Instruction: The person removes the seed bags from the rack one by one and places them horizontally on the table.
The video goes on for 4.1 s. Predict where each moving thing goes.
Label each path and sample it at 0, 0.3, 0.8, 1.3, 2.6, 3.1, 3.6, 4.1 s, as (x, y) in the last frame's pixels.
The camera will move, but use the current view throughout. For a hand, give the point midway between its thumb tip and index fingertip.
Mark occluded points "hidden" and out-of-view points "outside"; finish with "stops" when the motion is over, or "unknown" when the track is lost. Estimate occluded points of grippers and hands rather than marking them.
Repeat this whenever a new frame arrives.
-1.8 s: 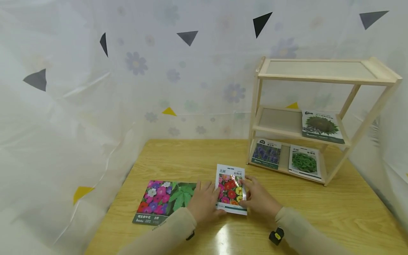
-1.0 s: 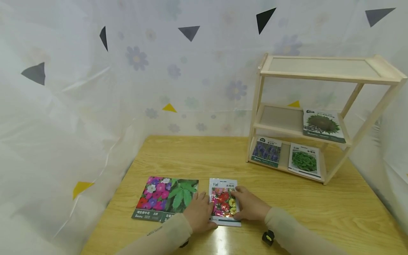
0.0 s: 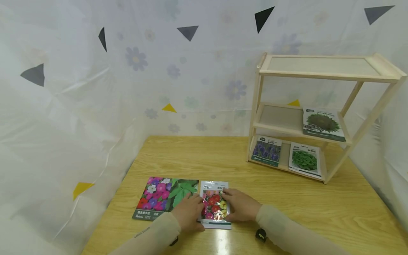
left hand: (207, 218) (206, 218) (205, 217) (203, 217) (205, 217) (208, 206) (219, 171) (255, 157)

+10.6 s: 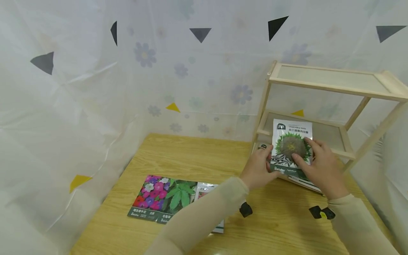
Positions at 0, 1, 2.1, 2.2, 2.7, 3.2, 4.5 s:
sunflower seed packet: (292, 147) (277, 161) (255, 189) (255, 192) (251, 202) (249, 206) (243, 212)
left hand: (279, 159) (270, 177) (249, 202) (248, 204) (244, 213) (242, 219) (245, 224)
right hand: (301, 146) (285, 161) (263, 197) (262, 199) (259, 202) (259, 199) (249, 202)

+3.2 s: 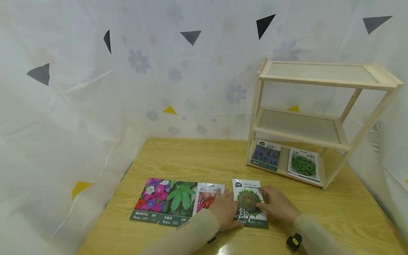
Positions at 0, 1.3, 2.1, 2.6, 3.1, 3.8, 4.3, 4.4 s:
sunflower seed packet: (249, 203) (243, 209) stops
left hand: (243, 215) (245, 220) (244, 221) (243, 221) (243, 221) (257, 189) (262, 170) (263, 169)
right hand: (258, 195) (249, 198) (248, 199) unknown

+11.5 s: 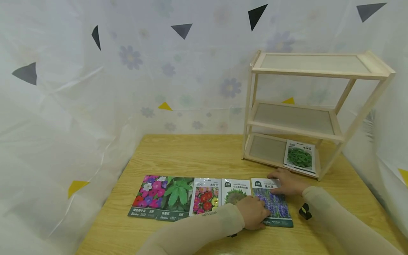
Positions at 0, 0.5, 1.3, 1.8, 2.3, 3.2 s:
left hand: (270, 223) (270, 224) (268, 224) (268, 225) (268, 224) (288, 167)
right hand: (270, 185) (268, 187) (268, 187) (268, 187) (268, 187) (299, 149)

